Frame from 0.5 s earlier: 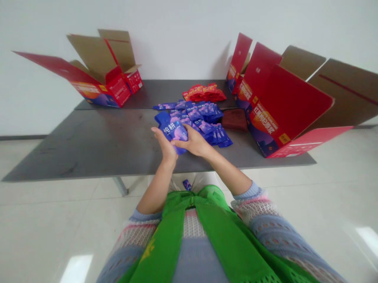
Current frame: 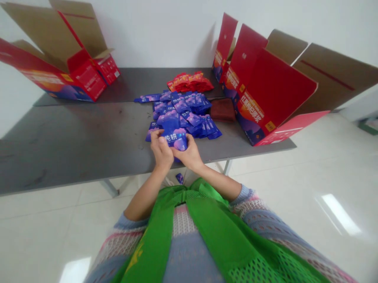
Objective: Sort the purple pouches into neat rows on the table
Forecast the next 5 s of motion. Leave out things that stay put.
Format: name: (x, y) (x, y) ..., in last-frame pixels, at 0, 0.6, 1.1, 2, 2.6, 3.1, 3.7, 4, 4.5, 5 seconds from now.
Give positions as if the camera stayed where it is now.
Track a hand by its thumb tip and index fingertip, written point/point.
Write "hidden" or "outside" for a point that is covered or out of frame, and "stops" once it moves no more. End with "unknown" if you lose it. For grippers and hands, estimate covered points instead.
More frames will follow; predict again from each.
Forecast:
bunch of purple pouches: (174, 137) (175, 151) (177, 136) (172, 141) (100, 129) (73, 120) (67, 117) (72, 119) (87, 117) (75, 114)
left hand: (161, 135)/(163, 133) (175, 167)/(171, 149) unknown
right hand: (168, 148)/(179, 136) (164, 164)/(179, 144) (167, 153)/(181, 129) (161, 153)/(174, 136) (114, 136)/(123, 121) (142, 138)/(143, 126) (156, 128)/(154, 118) (158, 130)/(156, 118) (156, 135)/(152, 125) (156, 134)/(151, 124)

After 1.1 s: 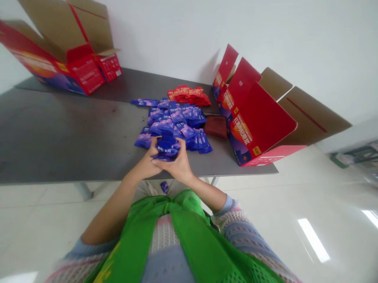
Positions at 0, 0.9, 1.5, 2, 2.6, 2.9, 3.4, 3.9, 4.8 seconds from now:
bunch of purple pouches: (168, 147) (161, 151) (84, 128) (55, 112) (51, 107) (56, 109) (74, 110) (61, 105) (47, 104)
right hand: (153, 163)/(173, 140) (147, 163)/(164, 146) (99, 139)/(113, 124) (130, 144)/(134, 131) (146, 136)/(146, 125) (149, 139)/(149, 126) (146, 144)/(143, 133) (146, 142)/(142, 133) (182, 133)/(183, 121)

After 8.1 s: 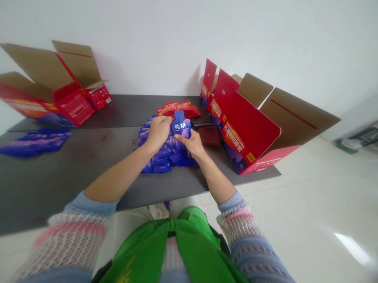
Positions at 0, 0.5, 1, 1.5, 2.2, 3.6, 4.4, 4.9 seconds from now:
bunch of purple pouches: (181, 128) (182, 130) (180, 131) (176, 137) (180, 136) (171, 146) (178, 137) (175, 167)
left hand: (169, 117)/(172, 124) (163, 133)/(150, 136) (160, 134)/(152, 131) (170, 136)/(167, 136) (152, 144)/(142, 149) (155, 140)/(149, 142) unknown
right hand: (173, 134)/(178, 133) (174, 132)/(180, 133) (173, 131)/(178, 131) (170, 134)/(175, 131) (173, 129)/(179, 135) (170, 137)/(176, 137) (171, 139)/(181, 133) (164, 178)/(179, 155)

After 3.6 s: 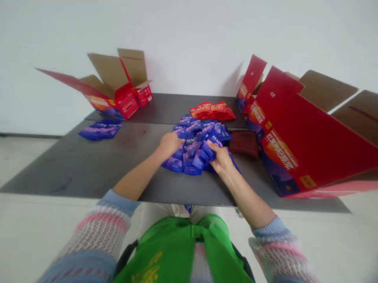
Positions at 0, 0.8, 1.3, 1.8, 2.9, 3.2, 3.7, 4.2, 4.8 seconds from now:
bunch of purple pouches: (208, 151) (217, 141) (207, 172) (210, 180) (186, 182) (151, 151) (141, 136) (135, 128) (138, 128)
right hand: (204, 140)/(209, 140) (207, 143)/(216, 137) (194, 181)/(210, 159) (197, 192)/(212, 168) (175, 193)/(192, 167) (151, 173)/(166, 150) (183, 161)/(187, 150) (206, 158)/(210, 146) (214, 157)/(221, 145)

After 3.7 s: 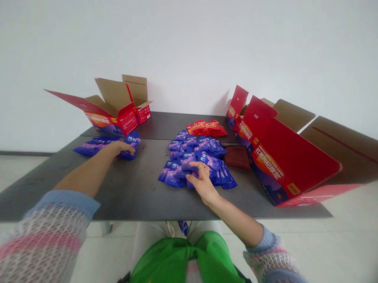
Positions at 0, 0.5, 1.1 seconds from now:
bunch of purple pouches: (144, 153) (136, 145) (138, 146)
right hand: (186, 176)/(189, 166) (208, 173)/(210, 161) (215, 171)/(221, 160)

